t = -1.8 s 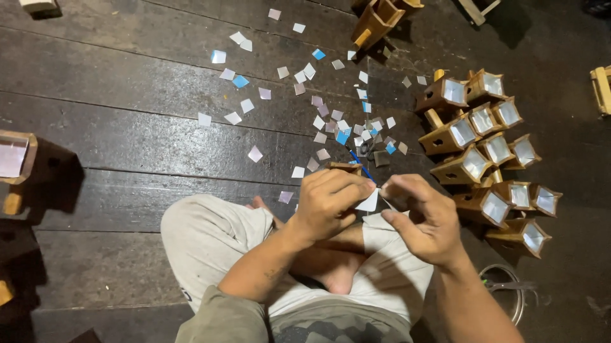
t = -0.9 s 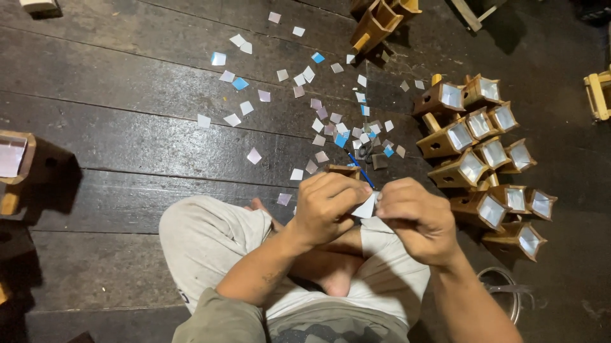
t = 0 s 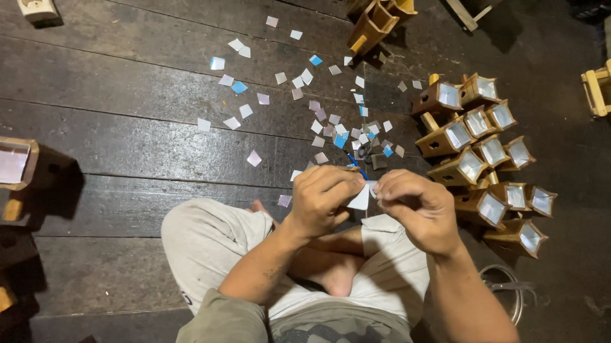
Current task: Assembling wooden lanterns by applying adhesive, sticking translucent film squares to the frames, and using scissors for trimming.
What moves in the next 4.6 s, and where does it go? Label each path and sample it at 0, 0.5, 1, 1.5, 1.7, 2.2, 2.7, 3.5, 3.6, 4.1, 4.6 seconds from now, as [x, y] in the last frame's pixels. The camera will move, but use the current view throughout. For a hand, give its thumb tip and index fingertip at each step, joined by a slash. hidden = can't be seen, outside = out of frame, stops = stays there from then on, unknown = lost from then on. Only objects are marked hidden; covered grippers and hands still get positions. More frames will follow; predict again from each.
folded silvery sheet: [364, 195] [366, 192] [359, 180] [354, 185] [352, 188] [365, 198] [371, 200] [366, 201] [365, 202] [355, 199] [354, 199]
left hand: [352, 189]/[361, 188] [355, 191]/[360, 186] [346, 174]/[349, 175] [352, 178]/[351, 178] [351, 181]/[351, 180] [357, 204]/[358, 189] [348, 198]/[363, 194] [356, 208]/[357, 187] [354, 212]/[357, 195] [346, 207]/[343, 189] [346, 208]/[343, 192]
right hand: [380, 202]/[384, 198] [390, 191]/[392, 186] [394, 187]/[399, 182] [364, 194]/[373, 176] [374, 187]/[360, 185] [380, 198]/[371, 199] [386, 198]/[378, 205] [385, 205]/[378, 203] [384, 205]/[378, 204] [378, 197]/[370, 200] [377, 197]/[369, 199]

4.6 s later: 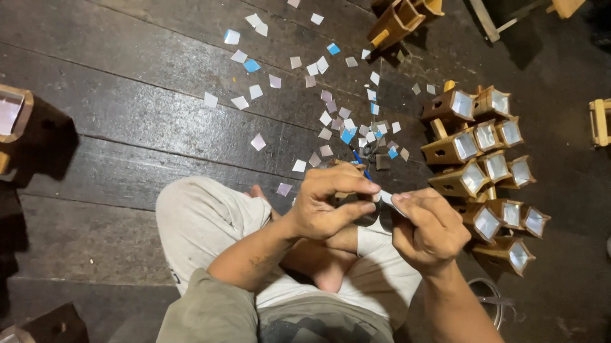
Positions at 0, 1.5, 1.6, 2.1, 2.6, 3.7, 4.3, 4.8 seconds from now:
folded silvery sheet: [380, 202] [394, 183] [389, 185] [381, 185] [389, 175] [379, 181] [383, 174] [384, 173]
left hand: [373, 210]/[374, 193] [376, 182]/[358, 145] [372, 183]/[362, 161] [369, 176]/[367, 151] [370, 176]/[377, 155] [362, 171]/[361, 132] [361, 167]/[366, 159] [360, 160]/[368, 138]
right hand: [401, 203]/[394, 204] [413, 177]/[413, 179] [409, 180]/[414, 174] [395, 192]/[399, 176] [406, 184]/[414, 168] [391, 190]/[394, 170] [398, 185]/[407, 167] [401, 185]/[412, 167]

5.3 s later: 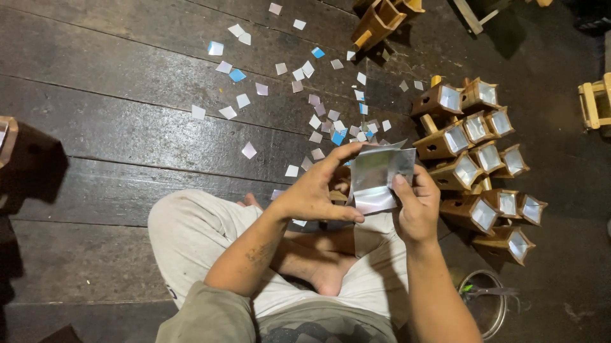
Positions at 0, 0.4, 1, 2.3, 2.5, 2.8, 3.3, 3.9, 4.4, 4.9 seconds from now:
folded silvery sheet: [375, 173] [372, 168] [388, 184] [359, 180] [331, 188] [331, 189] [328, 187] [324, 186] stops
left hand: [362, 220]/[364, 145] [374, 219]/[349, 145] [375, 230]/[356, 163] [326, 162]/[325, 125] [337, 193]/[339, 147] [327, 211]/[333, 166] [326, 206]/[331, 165] [322, 205]/[325, 169] stops
right hand: [400, 177]/[397, 166] [390, 203]/[408, 155] [434, 209]/[420, 170] [381, 185]/[382, 180] [352, 193]/[353, 188] [340, 190]/[341, 185] [340, 193]/[340, 182] [331, 192]/[335, 177] [330, 191]/[330, 179] [328, 184]/[337, 172]

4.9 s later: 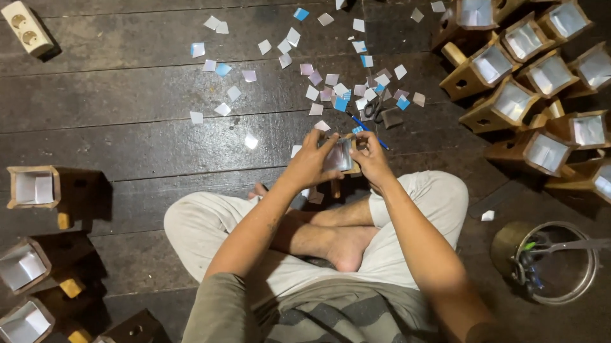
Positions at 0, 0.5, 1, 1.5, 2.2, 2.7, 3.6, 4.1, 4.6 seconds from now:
folded silvery sheet: [338, 155] [335, 157] [336, 164] [333, 167] [332, 167] [337, 177] [337, 175] [337, 178] [342, 179]
wooden lantern frame: [340, 161] [336, 164] [336, 172] [334, 175] [334, 173] [336, 182] [336, 180] [336, 182] [342, 186]
left hand: [341, 179]/[336, 137] [334, 182]/[334, 130] [332, 196]/[330, 145] [328, 194]/[331, 147] [334, 187]/[328, 146] [327, 163]/[331, 146] [330, 161]/[331, 149] [334, 158]/[331, 151] [337, 175]/[336, 160]
right hand: [348, 150]/[356, 134] [348, 165]/[356, 147] [340, 178]/[350, 170] [339, 161]/[340, 150] [341, 159]/[341, 140] [340, 162]/[336, 155] [340, 163]/[336, 154] [338, 166]/[336, 153] [339, 161]/[336, 151]

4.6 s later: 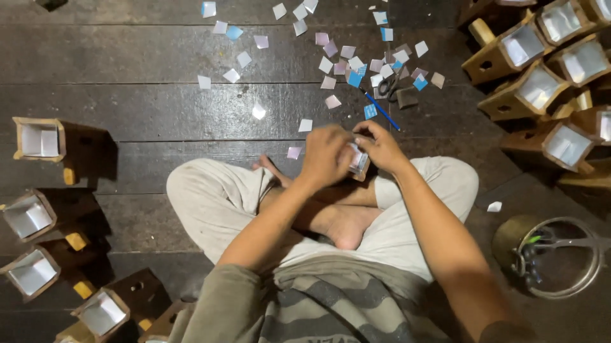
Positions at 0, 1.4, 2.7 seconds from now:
wooden lantern frame: [356, 166] [345, 155] [349, 154]
left hand: [351, 154]/[352, 138] [346, 167]/[346, 167] [335, 160]/[330, 147]
right hand: [356, 140]/[352, 128] [354, 141]/[355, 135] [361, 150]/[359, 128]

